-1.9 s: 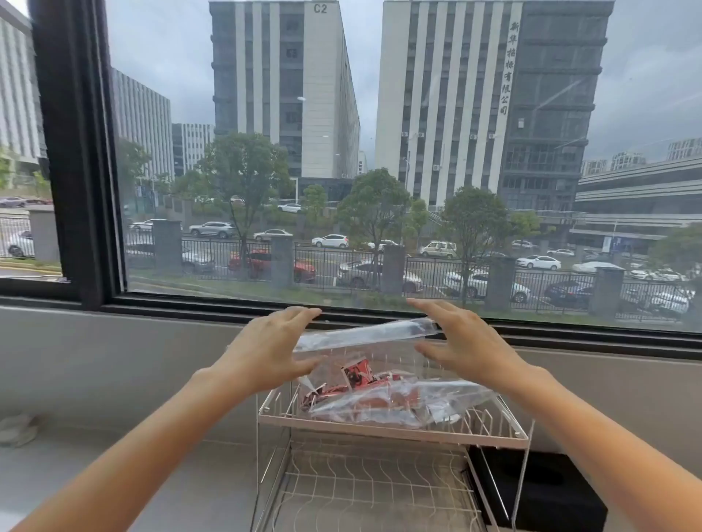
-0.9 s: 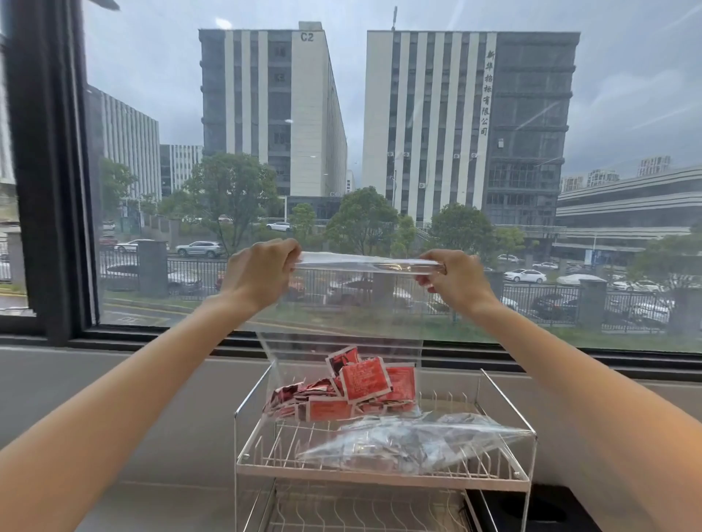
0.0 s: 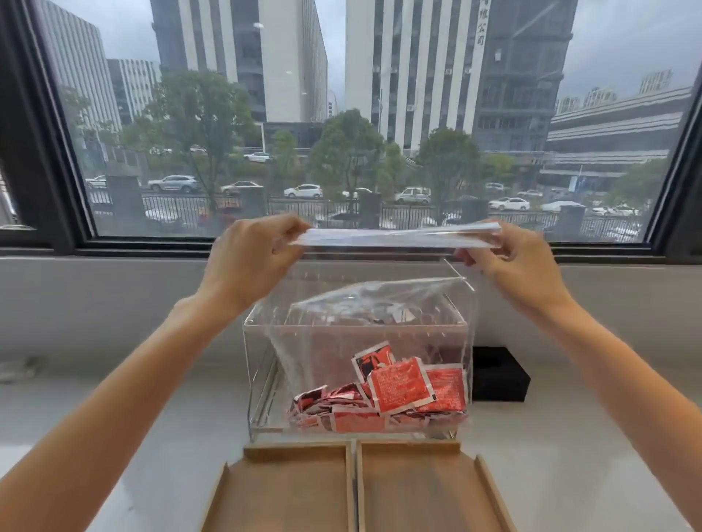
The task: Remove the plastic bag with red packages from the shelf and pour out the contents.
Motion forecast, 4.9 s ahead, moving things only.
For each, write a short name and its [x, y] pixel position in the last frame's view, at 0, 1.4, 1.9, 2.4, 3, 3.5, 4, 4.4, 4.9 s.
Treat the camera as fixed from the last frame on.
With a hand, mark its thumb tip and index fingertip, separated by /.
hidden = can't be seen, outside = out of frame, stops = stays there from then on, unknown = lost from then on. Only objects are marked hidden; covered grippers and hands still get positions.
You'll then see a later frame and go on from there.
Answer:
clear plastic zip bag for red packets: [378, 329] [375, 482] [374, 482] [371, 489] [377, 502] [379, 481] [380, 472] [380, 462] [379, 456]
bunch of red packets: [384, 395] [373, 516] [368, 522] [364, 523] [363, 526] [365, 531] [366, 528] [370, 526] [369, 522]
left hand: [303, 240]/[308, 231] [338, 421]/[337, 416] [309, 427]/[311, 432] [327, 434]/[334, 433] [334, 459]/[333, 451] [321, 449]/[322, 449] [312, 427]/[318, 433] [299, 418]/[302, 423] [303, 407]/[312, 414]
right hand: [461, 249]/[451, 247] [362, 443]/[353, 427] [359, 425]/[353, 439] [327, 444]/[322, 474] [335, 464]/[334, 464] [362, 394]/[364, 393] [400, 441]/[389, 448] [415, 407]/[411, 411] [423, 417]/[424, 446]

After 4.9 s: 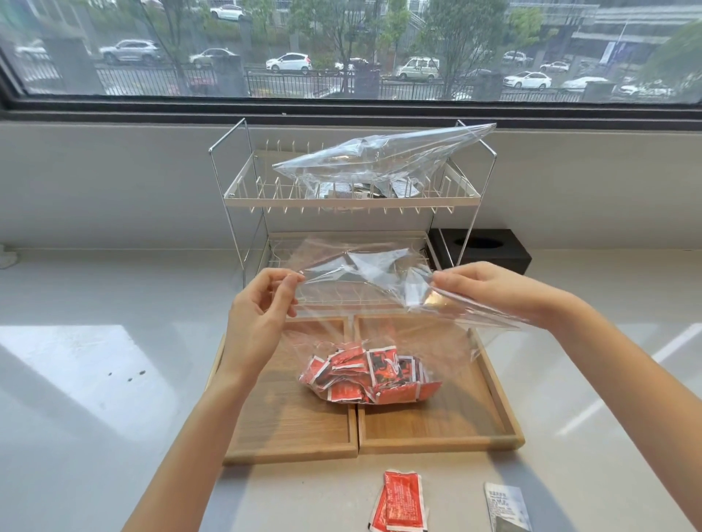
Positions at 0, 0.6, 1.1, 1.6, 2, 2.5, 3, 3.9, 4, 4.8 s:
clear plastic zip bag for red packets: [378, 320] [376, 303] [380, 299] [381, 298] [380, 302] [374, 303] [388, 310] [425, 364] [422, 363] [440, 346]
bunch of red packets: [367, 376] [370, 373] [367, 372] [366, 372] [367, 373] [370, 373] [373, 378] [420, 400] [419, 400] [426, 364]
left hand: [296, 274]/[306, 281] [292, 264]/[302, 270] [285, 253]/[296, 254] [295, 255]/[306, 256] [318, 321]/[314, 278] [334, 381]/[335, 364] [330, 381]/[332, 382] [367, 433]/[368, 398] [363, 431]/[366, 404] [361, 326]/[361, 322]
right hand: [429, 282]/[426, 311] [455, 209]/[462, 217] [472, 309]/[477, 259] [397, 401]/[403, 347] [401, 395]/[401, 360] [400, 396]/[404, 358] [399, 405]/[418, 357] [498, 432]/[497, 388] [502, 425]/[495, 391] [521, 306]/[515, 303]

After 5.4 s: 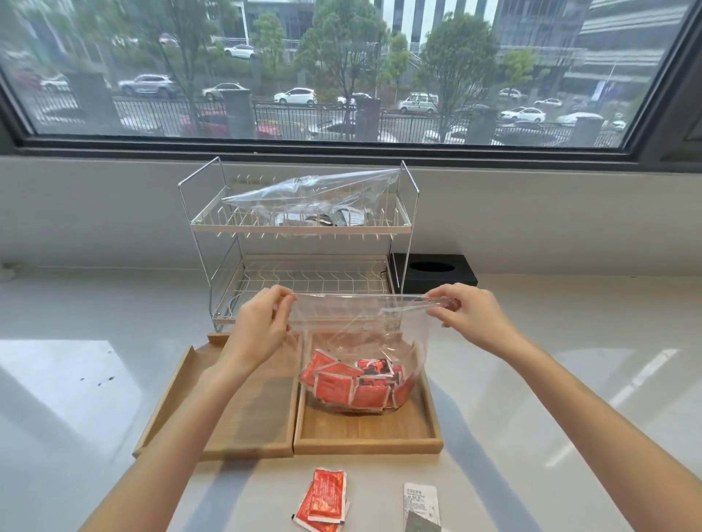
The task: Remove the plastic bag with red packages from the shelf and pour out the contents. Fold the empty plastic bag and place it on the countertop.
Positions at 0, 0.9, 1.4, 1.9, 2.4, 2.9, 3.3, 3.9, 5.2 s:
clear plastic zip bag for red packets: [362, 346] [365, 291] [354, 270] [346, 264] [348, 344] [344, 373] [346, 378] [345, 394] [352, 357]
left hand: [290, 298]/[294, 300] [295, 236]/[297, 234] [279, 208]/[279, 200] [264, 214]/[266, 202] [281, 381]/[282, 383] [304, 454]/[296, 442] [277, 387]/[277, 383] [276, 366]/[271, 347] [269, 332]/[273, 333]
right hand: [426, 308]/[421, 299] [449, 229]/[446, 229] [444, 207]/[441, 202] [451, 210]/[442, 200] [429, 377]/[417, 370] [417, 442]/[413, 428] [413, 371]/[409, 362] [404, 353]/[402, 344] [433, 318]/[428, 322]

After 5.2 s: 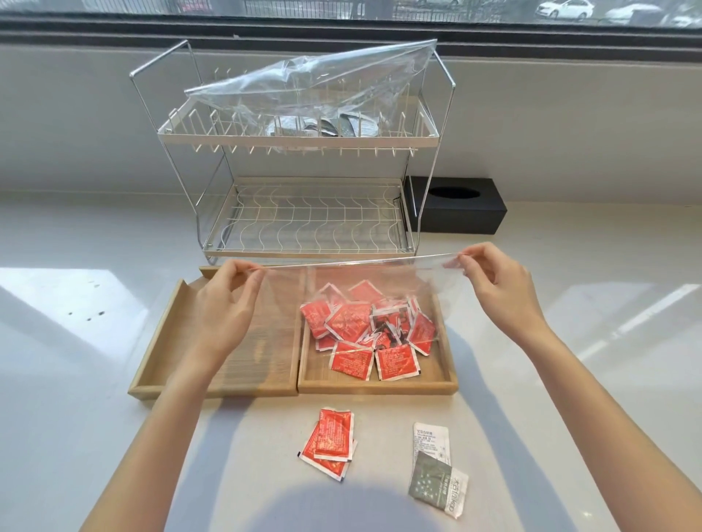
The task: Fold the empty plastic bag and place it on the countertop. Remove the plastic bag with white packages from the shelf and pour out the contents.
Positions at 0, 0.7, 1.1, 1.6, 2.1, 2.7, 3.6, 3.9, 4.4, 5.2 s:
clear plastic zip bag for red packets: [362, 302] [380, 320] [387, 325] [465, 298] [482, 271] stops
left hand: [261, 270]/[266, 273] [293, 301]/[298, 293] [307, 294]/[313, 290] [394, 268]/[375, 259] [459, 266]/[416, 226] [449, 264]/[436, 238] [468, 262]/[450, 239] [467, 260]/[450, 235] [433, 234]/[415, 209] [264, 92]/[246, 41]
right hand: [462, 256]/[456, 260] [480, 254]/[472, 244] [479, 300]/[487, 282] [546, 274]/[541, 270] [529, 257]/[531, 249] [519, 261]/[526, 246] [489, 267]/[497, 244] [486, 262]/[494, 234] [476, 234]/[479, 203] [396, 86]/[402, 1]

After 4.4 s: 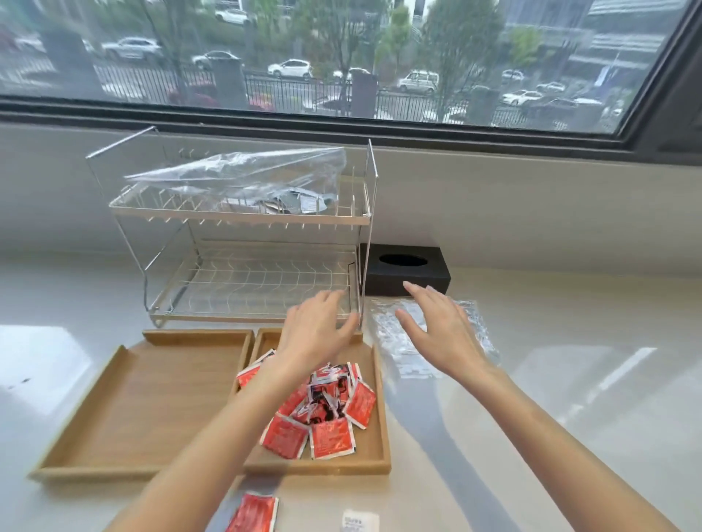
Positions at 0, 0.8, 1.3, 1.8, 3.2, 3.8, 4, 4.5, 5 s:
clear plastic bag with white packets: [258, 181] [258, 181] [282, 186] [283, 151] [260, 260] [255, 359] [255, 366] [251, 377] [251, 382]
left hand: [357, 305]/[346, 280] [193, 181]/[181, 140] [167, 144]/[175, 147] [163, 34]/[168, 40] [63, 137]/[56, 140] [91, 314]/[108, 306] [93, 328]/[106, 329] [111, 339]/[117, 328] [116, 343]/[134, 324]
right hand: [397, 307]/[403, 277] [312, 179]/[314, 117] [336, 134]/[333, 138] [341, 37]/[341, 45] [348, 167]/[323, 155] [316, 295]/[295, 291] [317, 286]/[287, 279] [138, 321]/[151, 345] [143, 334]/[140, 348]

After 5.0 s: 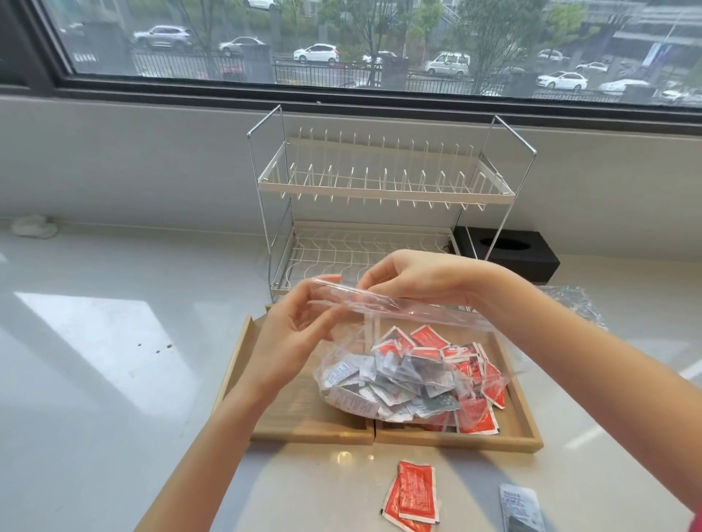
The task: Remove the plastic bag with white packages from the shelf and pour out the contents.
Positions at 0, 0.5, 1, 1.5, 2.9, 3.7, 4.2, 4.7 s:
clear plastic bag with white packets: [395, 356] [395, 347] [395, 335] [398, 329] [396, 323] [398, 305] [401, 303] [382, 293]
left hand: [346, 308]/[348, 291] [342, 305]/[344, 303] [337, 304]/[339, 301] [326, 298]/[333, 295] [309, 290]/[314, 289] [308, 281]/[311, 281] [305, 275]/[308, 274] [296, 273]/[298, 260]
right hand: [355, 301]/[353, 315] [383, 271]/[373, 297] [402, 263]/[400, 268] [413, 232]/[393, 254] [469, 263]/[467, 282] [523, 149]/[481, 185] [461, 393]/[450, 345] [423, 355]/[432, 341]

